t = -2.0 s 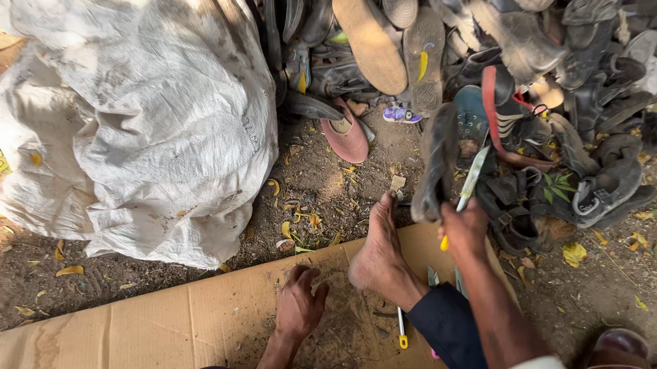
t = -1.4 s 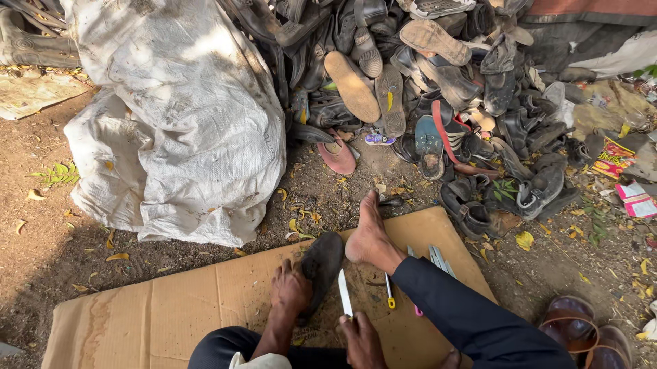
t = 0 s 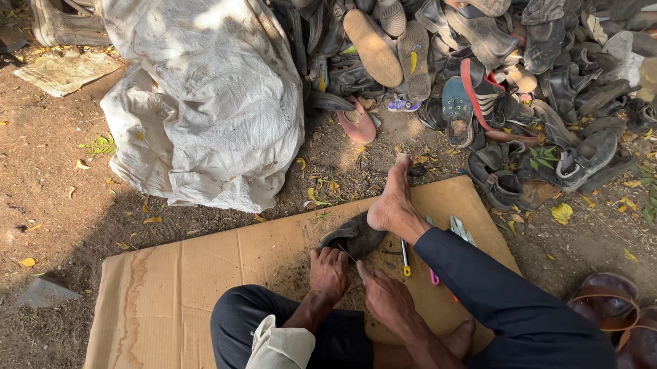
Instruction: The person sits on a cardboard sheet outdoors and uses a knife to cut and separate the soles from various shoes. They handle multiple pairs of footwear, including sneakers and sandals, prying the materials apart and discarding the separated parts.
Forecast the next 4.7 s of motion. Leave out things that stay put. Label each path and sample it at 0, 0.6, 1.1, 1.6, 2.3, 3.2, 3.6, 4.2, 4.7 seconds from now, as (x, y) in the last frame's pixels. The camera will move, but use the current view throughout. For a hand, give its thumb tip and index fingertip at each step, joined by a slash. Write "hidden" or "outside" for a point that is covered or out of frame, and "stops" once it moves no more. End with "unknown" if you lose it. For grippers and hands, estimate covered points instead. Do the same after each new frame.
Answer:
yellow-handled knife: (353, 260) (353, 257) (356, 261) (352, 250) (362, 294) (397, 303) (400, 303) (390, 310) (385, 303)
large black strapped shoe: (352, 239) (354, 235) (353, 235) (356, 235) (365, 237) (381, 241) (381, 242) (384, 245) (389, 248)
left hand: (342, 265)/(342, 263) (346, 265)/(343, 261) (347, 262)/(344, 260) (352, 260)/(350, 255) (363, 265)/(361, 260) (383, 284)/(379, 275) (393, 277)/(383, 274) (398, 269)/(394, 270) (398, 247)/(398, 249)
right hand: (381, 165)/(402, 172) (391, 158)/(400, 169) (396, 153)/(404, 167) (379, 166)/(407, 169) (385, 163)/(410, 170) (401, 149)/(409, 164) (403, 148)/(401, 162) (401, 148)/(400, 163) (411, 146)/(403, 158)

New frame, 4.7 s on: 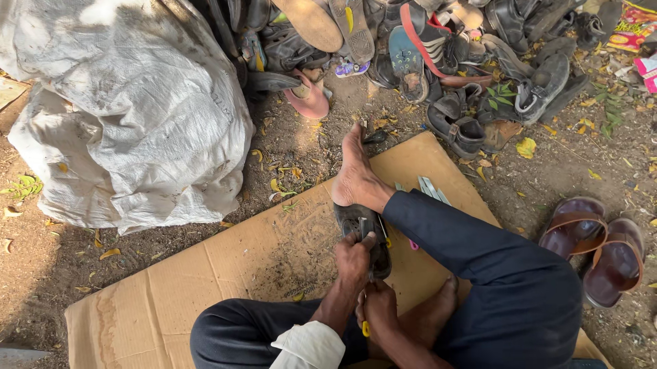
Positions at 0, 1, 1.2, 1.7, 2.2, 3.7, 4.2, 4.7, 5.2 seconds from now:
yellow-handled knife: (366, 297) (379, 316) (383, 317) (379, 294) (358, 250) (344, 245) (343, 253) (338, 283) (352, 303)
large black strapped shoe: (363, 236) (361, 252) (318, 258) (300, 250) (302, 248) (322, 249) (324, 249) (320, 253) (329, 237)
left hand: (372, 234)/(373, 235) (365, 293)/(364, 285) (358, 277)/(359, 271) (338, 227)/(333, 225) (337, 229)/(333, 229) (342, 242)/(334, 239) (332, 240)/(328, 242) (323, 239)/(320, 238) (346, 272)/(317, 241)
right hand: (363, 125)/(361, 138) (330, 176)/(363, 146) (329, 174)/(364, 153) (313, 203)/(354, 136) (352, 134)/(361, 141) (333, 154)/(365, 150) (359, 138)/(368, 146) (374, 126)/(373, 134) (344, 156)/(378, 139)

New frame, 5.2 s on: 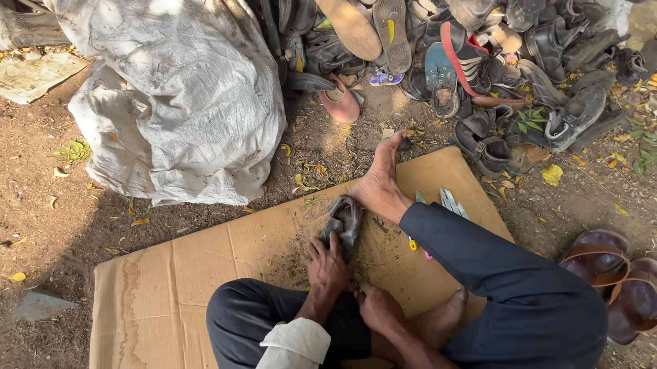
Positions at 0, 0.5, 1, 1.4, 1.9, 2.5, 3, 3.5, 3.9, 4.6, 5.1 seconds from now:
yellow-handled knife: (361, 292) (366, 269) (369, 262) (364, 266) (366, 281) (341, 292) (380, 265) (340, 212) (334, 202) (331, 211) (335, 250)
large black strapped shoe: (343, 231) (344, 220) (346, 217) (345, 219) (350, 217) (363, 222) (330, 237) (333, 235) (331, 240) (336, 252) (326, 270)
left hand: (356, 266)/(331, 234) (364, 238)/(340, 233) (361, 234)/(347, 234) (362, 238)/(348, 237) (360, 231)/(350, 238) (409, 247)/(380, 235) (334, 256)/(332, 248) (331, 260)/(320, 218) (338, 222)/(322, 221) (329, 226)/(322, 234) (311, 251)/(305, 260)
right hand: (368, 152)/(401, 140) (339, 187)/(381, 136) (346, 152)/(376, 124) (376, 130)/(375, 141) (363, 137)/(373, 147) (347, 150)/(377, 144) (338, 164)/(376, 144) (357, 139)/(376, 148) (373, 128)/(375, 145) (378, 130)/(377, 141) (367, 134)/(377, 148)

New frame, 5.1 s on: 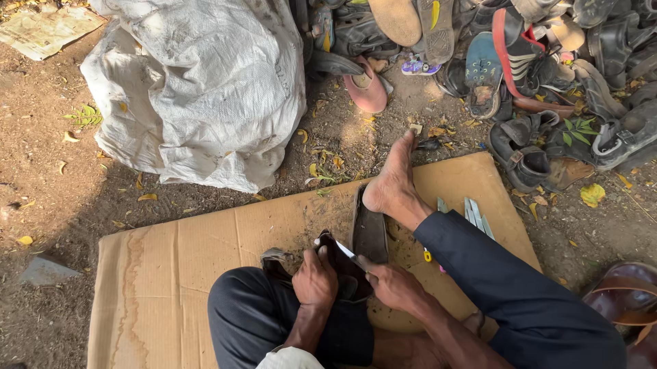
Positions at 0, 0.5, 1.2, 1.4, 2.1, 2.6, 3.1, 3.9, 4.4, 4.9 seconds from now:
yellow-handled knife: (350, 254) (370, 298) (371, 266) (377, 284) (390, 252) (417, 247) (437, 208) (513, 145) (327, 259) (382, 263)
large black strapped shoe: (337, 272) (322, 313) (337, 239) (297, 249) hidden hidden hidden hidden hidden hidden
black shoe sole: (371, 231) (371, 231) (371, 231) (371, 231) (371, 231) (360, 250) hidden hidden hidden hidden
small black strapped shoe: (520, 161) (520, 161) (520, 161) (520, 161) (520, 161) (520, 161) (520, 161) (497, 139) (339, 234) (338, 217)
left hand: (323, 250)/(316, 258) (316, 295)/(312, 299) (346, 234)/(337, 237) (303, 242)/(295, 249) (304, 270)/(276, 263) (339, 249)/(338, 266) (240, 223)/(241, 223) (329, 212)/(323, 206) (329, 236)/(325, 217) (343, 246)/(337, 245)
right hand: (400, 133)/(407, 148) (369, 153)/(407, 150) (369, 150)/(408, 159) (380, 142)/(410, 160) (393, 274)/(398, 248) (417, 276)/(424, 255) (432, 231)/(439, 228) (500, 166)/(511, 164) (360, 196)/(383, 159) (363, 190)/(397, 146)

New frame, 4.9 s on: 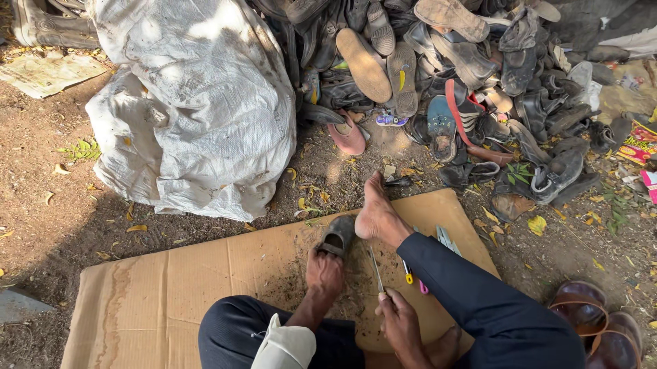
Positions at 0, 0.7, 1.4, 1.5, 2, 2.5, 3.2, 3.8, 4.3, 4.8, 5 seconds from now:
yellow-handled knife: (379, 281) (354, 269) (357, 268) (359, 278) (353, 281) (340, 278) (377, 326) (387, 319) (371, 325) (370, 335) (379, 338)
small black strapped shoe: (335, 242) (346, 252) (349, 248) (351, 252) (351, 248) (348, 247) (361, 260) (371, 259) (372, 270) (380, 274) (380, 277)
left hand: (339, 269)/(332, 269) (339, 268)/(335, 272) (343, 263)/(337, 264) (343, 264)/(335, 264) (342, 263)/(334, 262) (339, 259)/(336, 261) (362, 310)/(360, 296) (383, 288)/(378, 287) (382, 268)/(384, 268) (376, 312)/(387, 291) (376, 314)/(381, 303)
right hand: (361, 214)/(389, 178) (354, 214)/(389, 178) (372, 179)/(393, 182) (371, 181)/(393, 184) (370, 178)/(396, 183) (368, 186)/(398, 180) (377, 180)/(399, 183) (376, 182)/(397, 186) (373, 180)/(395, 186) (371, 180)/(393, 186) (367, 180)/(391, 186)

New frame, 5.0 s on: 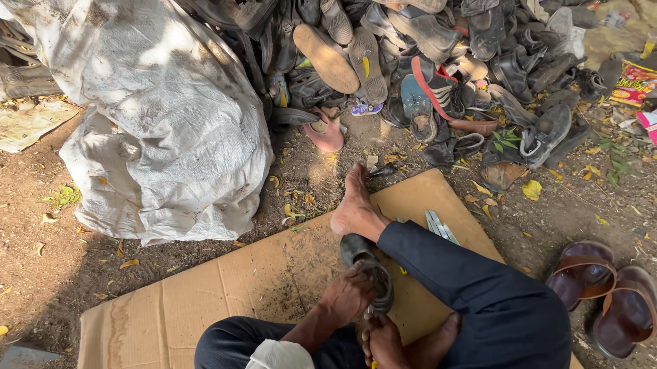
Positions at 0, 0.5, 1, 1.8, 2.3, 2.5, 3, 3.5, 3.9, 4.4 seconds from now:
yellow-handled knife: (371, 333) (356, 272) (359, 267) (360, 270) (355, 280) (351, 278) (359, 273) (359, 283) (351, 284) (350, 304)
small black strapped shoe: (366, 271) (311, 271) (314, 265) (316, 267) (312, 271) (312, 272) (323, 275) (325, 274) (325, 275) (333, 270)
left hand: (367, 308)/(371, 297) (346, 263)/(342, 254) (348, 263)/(345, 255) (349, 260)/(348, 252) (342, 261)/(342, 254) (342, 260)/(342, 253) (343, 250)/(339, 247) (338, 252)/(339, 249) (332, 255)/(333, 253) (327, 253)/(325, 250)
right hand: (334, 174)/(363, 175) (330, 193)/(349, 189) (363, 269)/(364, 270) (361, 270)/(364, 270) (358, 285)/(363, 290) (354, 287)/(357, 295) (360, 278)/(357, 281) (356, 285)/(360, 287) (352, 292)/(355, 294) (349, 310)/(349, 314)

